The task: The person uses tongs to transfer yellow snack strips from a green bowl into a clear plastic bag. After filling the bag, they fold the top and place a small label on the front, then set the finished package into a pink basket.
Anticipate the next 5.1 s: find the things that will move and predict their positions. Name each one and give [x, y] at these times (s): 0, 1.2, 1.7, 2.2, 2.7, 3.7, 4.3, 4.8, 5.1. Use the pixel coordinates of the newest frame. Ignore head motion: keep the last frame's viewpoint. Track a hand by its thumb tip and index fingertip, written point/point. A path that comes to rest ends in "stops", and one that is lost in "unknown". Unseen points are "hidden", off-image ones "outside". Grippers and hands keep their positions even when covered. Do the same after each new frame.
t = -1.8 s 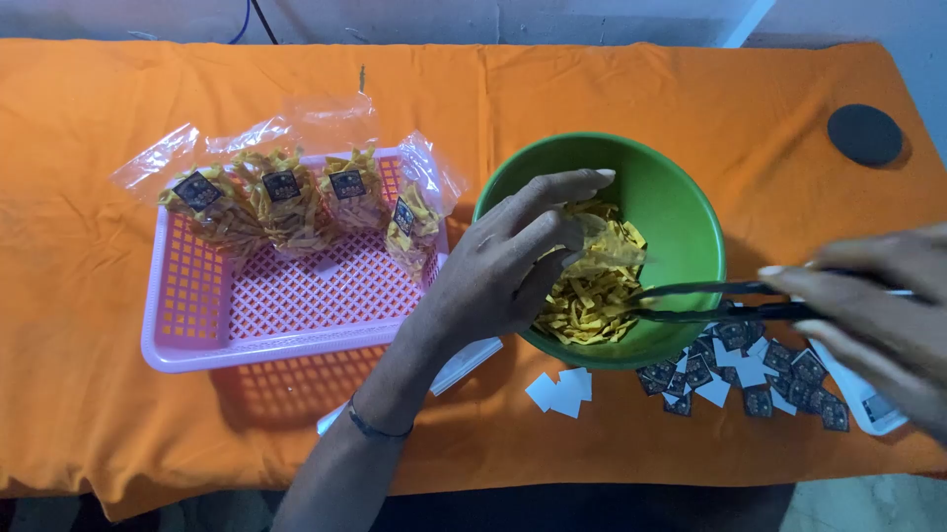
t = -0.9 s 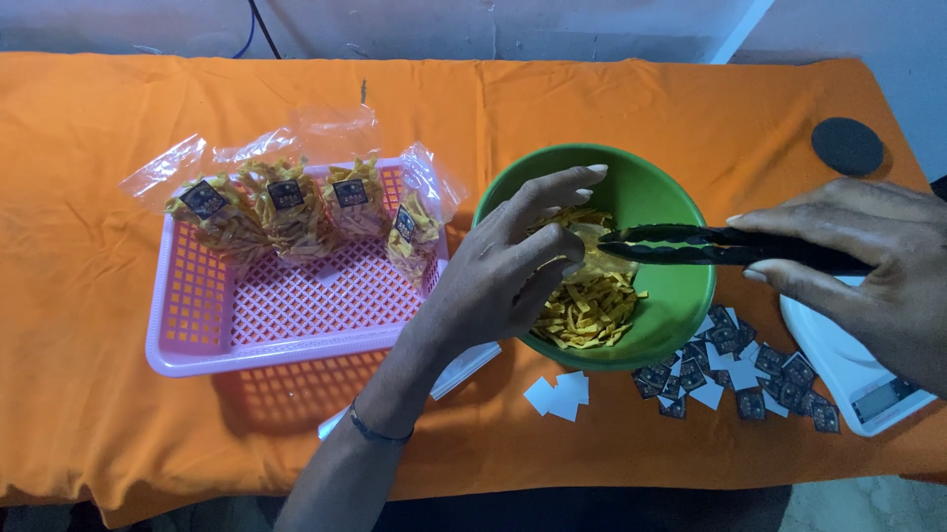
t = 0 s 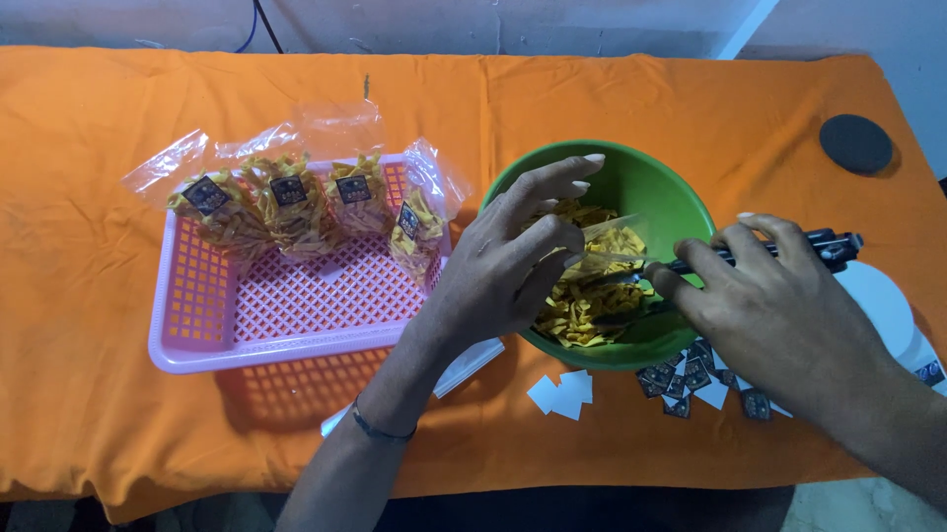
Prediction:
black tongs: [710, 273] [671, 302] [685, 306] [735, 337] [838, 248] [750, 227] [753, 213] [770, 192] [806, 220]
left hand: [567, 237]/[572, 251] [571, 242]/[572, 254] [566, 240]/[573, 254] [563, 238]/[568, 251] [575, 241]/[581, 260] [577, 243]/[582, 264] [586, 250]/[586, 265] [584, 245]/[582, 261] [573, 235]/[572, 245]
right hand: [702, 292]/[661, 269] [647, 319]/[630, 276] [643, 317]/[645, 285] [724, 368]/[712, 309] [878, 293]/[864, 225] [789, 218]/[765, 184] [750, 216]/[762, 183] [775, 195]/[772, 147] [784, 237]/[775, 196]

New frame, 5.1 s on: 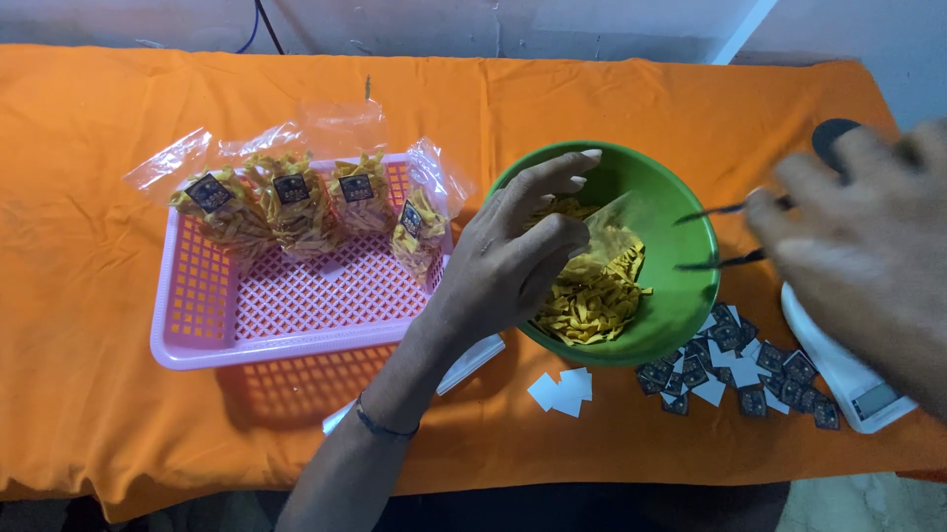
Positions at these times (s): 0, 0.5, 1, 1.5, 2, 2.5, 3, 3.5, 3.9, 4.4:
black tongs: [799, 219] [729, 233] [741, 233] [819, 176] [794, 213] [775, 253] [699, 265] [745, 262] [754, 260] [720, 265]
right hand: [778, 234]/[770, 195] [708, 245]/[690, 212] [717, 251]/[684, 225] [814, 201]/[814, 147] [799, 240]/[779, 169] [739, 321]/[704, 251] [688, 295]/[650, 272] [729, 307]/[699, 255] [745, 294]/[700, 249] [693, 291]/[670, 270]

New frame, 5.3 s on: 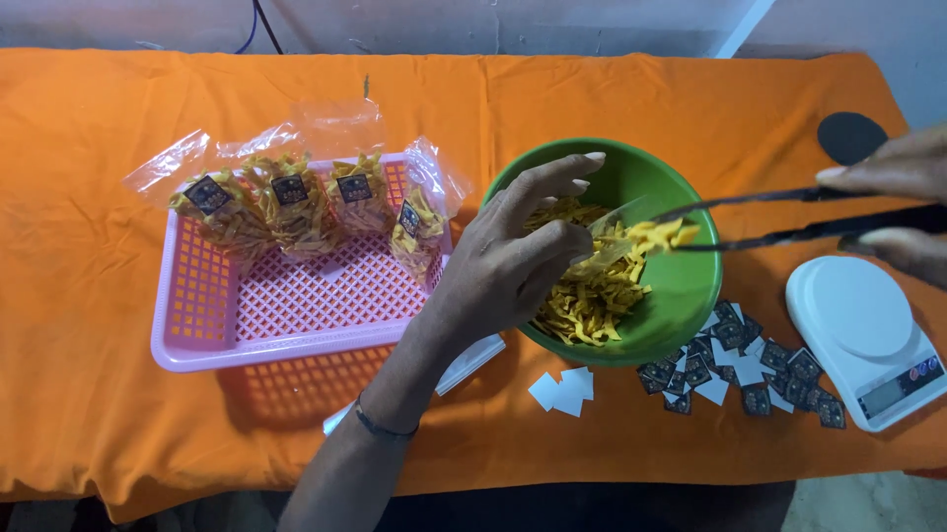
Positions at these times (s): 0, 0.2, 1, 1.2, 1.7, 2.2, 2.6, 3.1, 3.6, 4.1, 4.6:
black tongs: [814, 216] [813, 183] [772, 201] [779, 196] [732, 276] [647, 265] [635, 264] [694, 280] [809, 235] [778, 223] [753, 268]
clear plastic bag: [605, 244] [606, 243] [602, 245] [602, 244] [602, 235] [599, 216] [597, 215] [597, 236] stops
left hand: [578, 236]/[578, 249] [577, 237]/[577, 250] [578, 237]/[580, 250] [579, 238]/[579, 246] [567, 223]/[566, 234] [558, 223]/[569, 229] [559, 226]/[566, 234] [564, 226]/[562, 232] [573, 236]/[572, 251] [573, 238]/[576, 251] [566, 226]/[563, 235]
right hand: [856, 253]/[818, 187] [836, 220]/[815, 145] [777, 227]/[743, 168] [781, 219]/[750, 155] [707, 325]/[681, 271] [614, 286]/[579, 254] [588, 274]/[583, 261] [671, 309]/[647, 276] [837, 273]/[820, 244] [785, 248]/[769, 180] [739, 292]/[699, 261]

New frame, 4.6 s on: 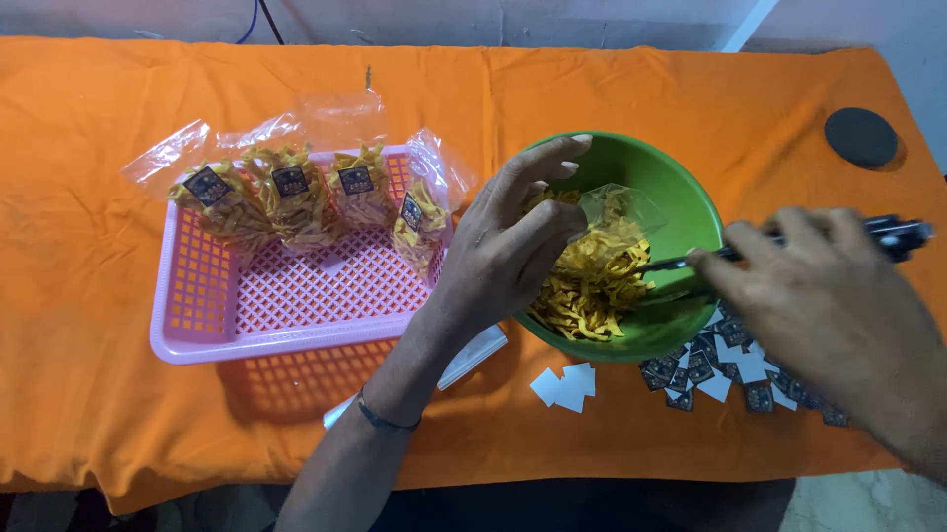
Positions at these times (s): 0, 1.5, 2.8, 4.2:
black tongs: [762, 262] [843, 194] [735, 253] [830, 211]
right hand: [748, 286]/[707, 255] [887, 216]/[863, 164] [710, 276]/[673, 239] [831, 228]/[819, 167]

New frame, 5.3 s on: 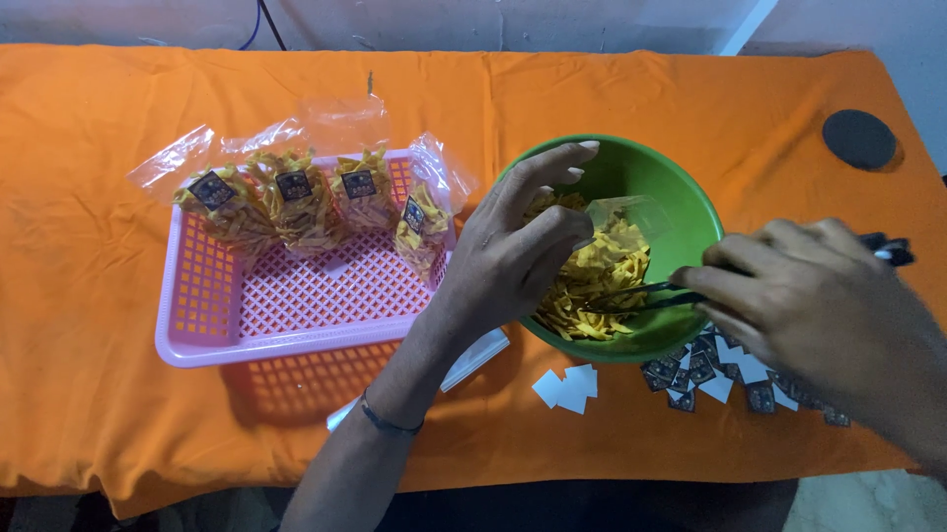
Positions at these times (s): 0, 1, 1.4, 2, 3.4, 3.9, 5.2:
black tongs: [740, 278] [821, 216] [685, 292] [708, 290] [813, 202] [776, 270] [775, 287]
right hand: [706, 321]/[687, 279] [840, 232]/[823, 174] [670, 313]/[631, 275] [680, 328]/[670, 288] [833, 241]/[812, 162] [736, 312]/[719, 255] [765, 305]/[746, 268]

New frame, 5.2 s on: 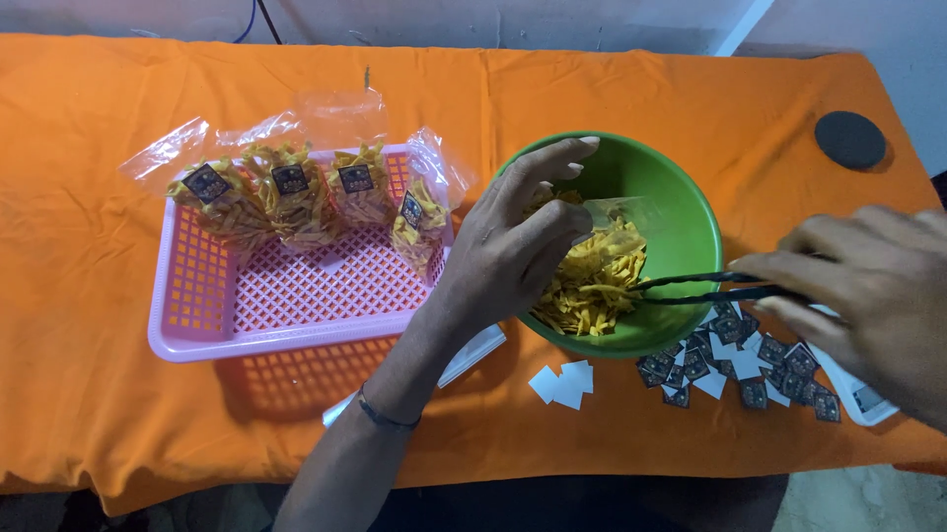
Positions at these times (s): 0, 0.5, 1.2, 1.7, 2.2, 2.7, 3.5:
black tongs: [769, 285] [817, 210] [775, 254] [706, 277] [743, 278] [671, 289] [665, 293]
right hand: [760, 302]/[741, 266] [828, 231]/[811, 210] [724, 299]/[720, 239] [682, 312]/[655, 287] [712, 315]/[689, 272] [645, 309]/[623, 280] [628, 311]/[622, 281]

